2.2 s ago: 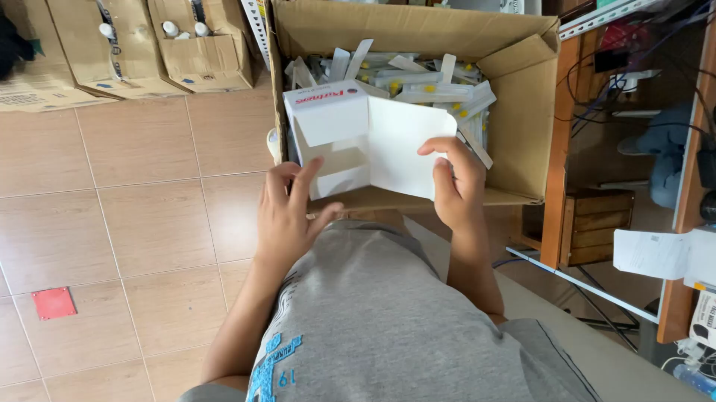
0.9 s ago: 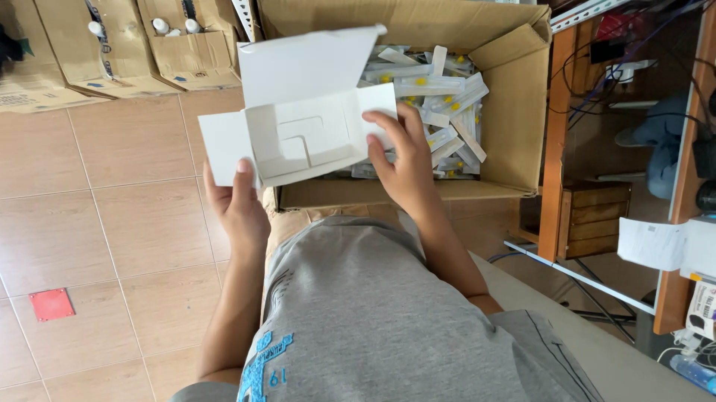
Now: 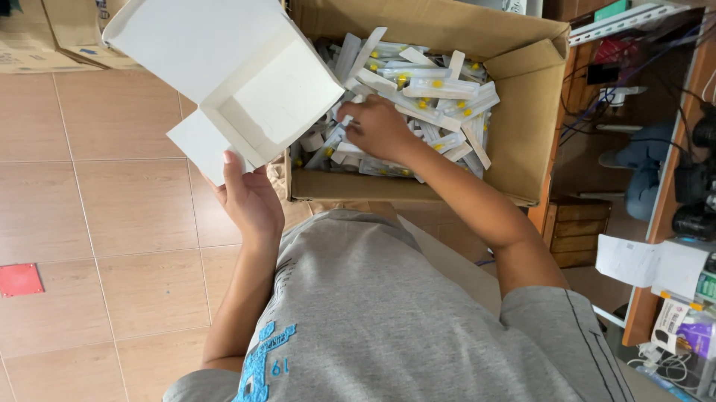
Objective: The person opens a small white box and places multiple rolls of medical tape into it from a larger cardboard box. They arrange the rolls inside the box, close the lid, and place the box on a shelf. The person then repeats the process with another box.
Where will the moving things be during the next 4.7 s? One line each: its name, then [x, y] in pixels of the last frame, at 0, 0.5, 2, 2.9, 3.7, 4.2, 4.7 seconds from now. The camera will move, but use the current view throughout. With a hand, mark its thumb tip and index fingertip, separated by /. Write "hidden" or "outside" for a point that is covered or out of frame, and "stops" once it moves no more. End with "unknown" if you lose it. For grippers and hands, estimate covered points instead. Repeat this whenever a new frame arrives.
small white surgical tape box: [266, 98] [284, 95] [218, 86] [290, 84] [292, 81] stops
white tape roll: hidden [347, 198] [189, 103] [256, 104] stops
white tape roll: hidden hidden [227, 124] [284, 128] stops
left hand: [227, 155]/[212, 135] [242, 158]/[216, 139] [203, 148]/[205, 116] [259, 147]/[262, 121] stops
right hand: [350, 135]/[342, 123] [369, 208]/[358, 198] [379, 161]/[363, 163] [367, 161]/[354, 163] [356, 148]/[340, 133] [356, 153]/[336, 128] [340, 169]/[322, 142]

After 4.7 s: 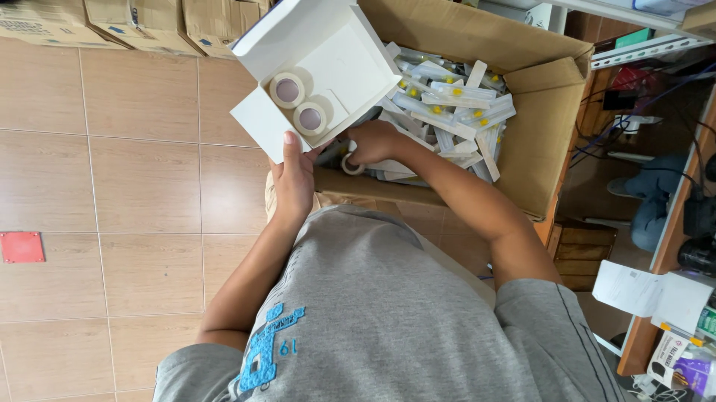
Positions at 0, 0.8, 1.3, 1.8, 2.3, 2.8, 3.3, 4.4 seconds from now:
small white surgical tape box: [327, 74] [331, 70] [355, 94] [359, 101] [361, 104] [367, 102] [366, 103] [358, 110]
white tape roll: [286, 90] [291, 83] [312, 92] [318, 99] [325, 105] [326, 104] [327, 103] hidden
white tape roll: [310, 118] [313, 112] [327, 125] [331, 129] [336, 136] [339, 137] [338, 136] hidden
white tape roll: [352, 163] [357, 178] [337, 86] [341, 89] [345, 92] [348, 94] [346, 94] hidden
white tape roll: hidden [389, 200] [354, 119] [364, 116] [355, 122] [365, 123] [363, 122] hidden
left hand: [287, 134]/[288, 111] [292, 131]/[291, 116] [305, 139]/[304, 124] [306, 144]/[305, 124] [311, 145]/[315, 132] [303, 140]/[315, 126] [303, 138]/[308, 114] [307, 136]/[317, 120]
right hand: [353, 165]/[338, 138] [388, 190]/[365, 179] [360, 108]/[347, 86] [371, 105]/[368, 86] [358, 119]/[349, 90] [392, 86]/[373, 62] [384, 96]/[375, 94] [326, 125]/[332, 93]

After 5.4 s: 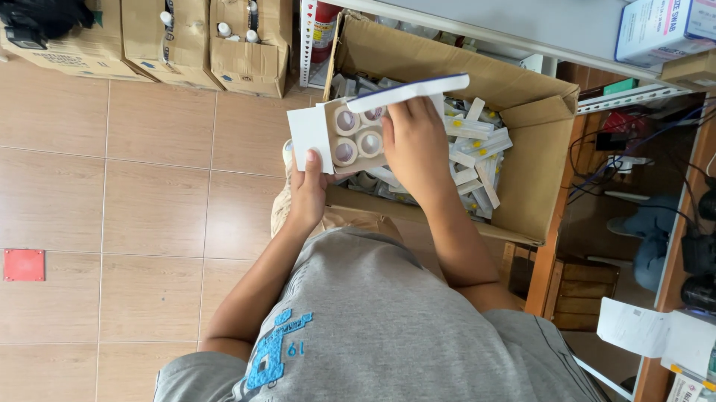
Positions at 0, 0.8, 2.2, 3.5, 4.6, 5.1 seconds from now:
small white surgical tape box: [371, 128] [363, 115] [371, 125] [365, 118] [364, 111] [360, 109]
white tape roll: [346, 119] [328, 117] [338, 114] [326, 110] [324, 106] [320, 107]
white tape roll: [345, 151] [338, 147] [344, 151] [338, 144] [339, 134] [333, 137]
white tape roll: [373, 113] [353, 103] [358, 111] [354, 104] [353, 98] [348, 96]
white tape roll: [369, 143] [365, 134] [366, 142] [364, 132] [367, 121] [358, 122]
left hand: [308, 151]/[315, 130] [300, 147]/[317, 127] [309, 149]/[319, 134] [298, 149]/[305, 126] [297, 146]/[308, 127] [293, 146]/[307, 122]
right hand: [382, 119]/[382, 101] [385, 124]/[367, 93] [369, 122]/[360, 105] [365, 134]/[368, 115] [328, 175]/[343, 131] [333, 172]/[342, 131]

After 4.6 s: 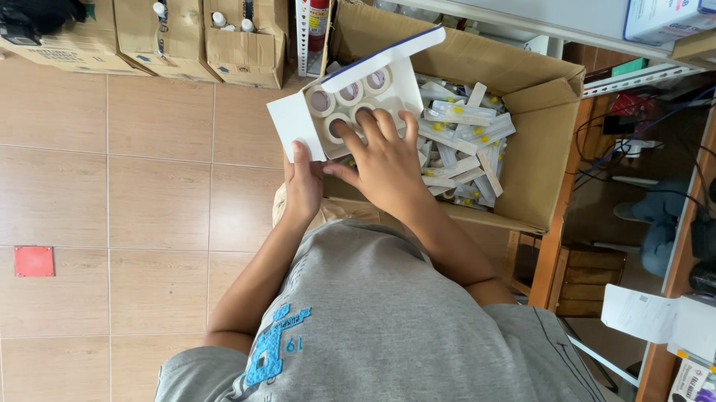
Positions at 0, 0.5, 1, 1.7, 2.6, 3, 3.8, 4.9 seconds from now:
small white surgical tape box: [360, 105] [356, 103] [319, 90] [330, 96] [356, 112] stops
white tape roll: [320, 100] [315, 101] [284, 102] [294, 105] [312, 106] stops
white tape roll: [336, 128] [329, 132] [309, 128] [314, 131] [326, 140] [326, 141] [325, 140] [328, 135]
white tape roll: [349, 92] [344, 90] [306, 79] [319, 86] [343, 99] [344, 101] [343, 100] hidden
white tape roll: [364, 115] [354, 116] [329, 104] [336, 110] [353, 126] stops
white tape roll: [377, 79] [371, 77] [330, 58] [343, 65] [373, 92] [375, 94] [376, 84] hidden
white tape roll: hidden hidden hidden [366, 166] [388, 114] [380, 120] [381, 114] [385, 106]
left hand: [293, 142]/[304, 122] [288, 142]/[302, 117] [275, 151]/[280, 122] [278, 150]/[287, 121] [288, 148]/[298, 131] [287, 150]/[299, 132] [285, 151]/[300, 136] [286, 144]/[300, 126]
right hand: [325, 171]/[338, 126] [328, 168]/[336, 126] [363, 184]/[360, 174] [370, 181]/[373, 172] [369, 146]/[384, 141] [369, 142]/[375, 139] [385, 120]/[380, 103] [359, 129]/[360, 103]

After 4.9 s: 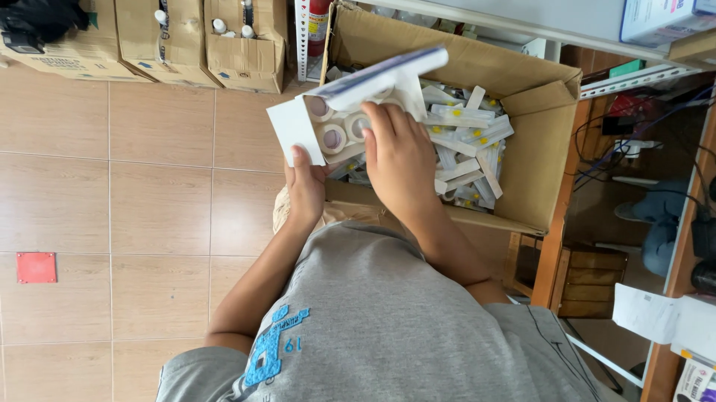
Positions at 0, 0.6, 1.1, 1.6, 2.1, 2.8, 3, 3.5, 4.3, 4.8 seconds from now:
small white surgical tape box: [358, 114] [362, 110] [363, 112] [360, 111] [350, 105] [390, 132] [393, 130] [310, 93] [317, 92] [317, 92]
white tape roll: [319, 107] [322, 108] [324, 109] [319, 109] [315, 104] [357, 128] [359, 123] [281, 113] stops
white tape roll: [332, 138] [335, 140] [335, 140] [332, 139] [327, 136] [358, 152] [361, 146] [301, 139] [309, 134] [307, 135]
white tape roll: hidden hidden hidden hidden [344, 94] [385, 131] [387, 128] [306, 90] stops
white tape roll: [358, 127] [362, 129] [362, 131] [358, 133] [357, 127] [386, 155] [389, 151] [324, 116] [330, 111] [329, 113]
white tape roll: hidden hidden hidden hidden [371, 82] [413, 135] [416, 132] [331, 65] stops
white tape roll: [390, 111] hidden hidden hidden [382, 111] [414, 156] [416, 154] [349, 93] stops
left hand: [292, 148]/[304, 130] [295, 146]/[308, 126] [298, 146]/[310, 127] [295, 145]/[309, 127] [284, 139]/[304, 117] [337, 152]/[338, 141] [361, 180]/[338, 129] [330, 151]/[316, 128] [337, 142]/[326, 129] [336, 144]/[323, 127]
right hand: [364, 133]/[365, 107] [385, 129]/[389, 111] [387, 117]/[386, 101] [374, 107]/[371, 100] [405, 128]/[405, 112] [406, 174]/[446, 100] [412, 173]/[452, 102] [448, 130]/[460, 88] [416, 190]/[412, 168] [449, 131]/[447, 113]

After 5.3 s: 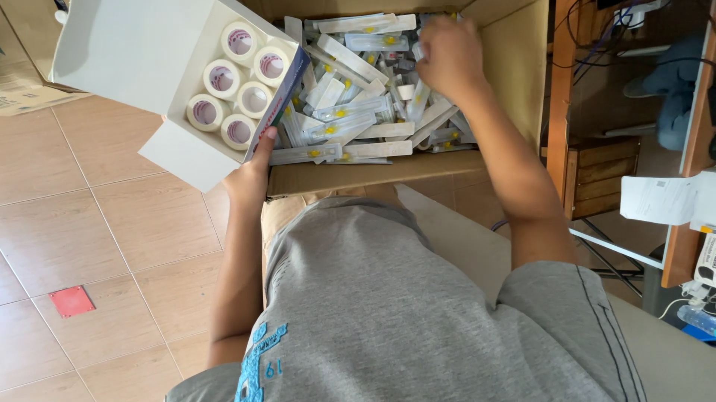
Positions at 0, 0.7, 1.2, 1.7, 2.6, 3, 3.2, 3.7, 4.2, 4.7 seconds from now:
small white surgical tape box: [229, 80] [228, 77] [231, 78] [230, 78] [287, 113] [315, 119] [328, 124] [312, 115] [317, 116] [322, 120]
white tape roll: [205, 112] [203, 109] [204, 107] [205, 107] [245, 121] hidden hidden hidden hidden hidden
white tape roll: [238, 132] [235, 128] [237, 127] [237, 128] [274, 149] [301, 160] [310, 163] [299, 155] hidden hidden
white tape roll: [222, 78] [220, 75] [223, 74] [223, 75] [276, 96] [285, 99] [290, 101] [300, 105] [306, 106] [306, 108]
white tape roll: [255, 99] [252, 96] [253, 96] [253, 96] [300, 123] hidden hidden hidden hidden hidden
white tape roll: [239, 41] [238, 37] [241, 37] [241, 37] [303, 67] [336, 82] [333, 82] [327, 84] [332, 87] [337, 87]
white tape roll: [271, 65] [269, 61] [271, 61] [271, 61] [327, 99] [333, 102] [336, 104] [344, 108] hidden hidden
white tape roll: hidden hidden hidden [414, 108] [332, 161] [273, 136] [289, 132] [278, 122] [281, 124] [284, 126]
white tape roll: [420, 51] hidden hidden hidden [338, 133] [291, 118] [295, 129] [301, 151] [288, 166] [286, 172]
left hand: [272, 131]/[254, 115] [269, 128]/[249, 109] [270, 127]/[247, 107] [271, 128]/[246, 107] [322, 156]/[219, 100] [337, 177]/[255, 107] [338, 184]/[270, 106] [334, 168]/[252, 104] [336, 170]/[256, 102] [335, 172]/[260, 101]
right hand: [423, 62]/[433, 53] [417, 98]/[427, 83] [433, 113]/[413, 105] [434, 109]/[409, 97] [354, 159]/[351, 151] [305, 139]/[289, 134] [319, 128]/[303, 132] [324, 149]/[321, 141] [318, 166]/[308, 172] [317, 160]/[306, 160]

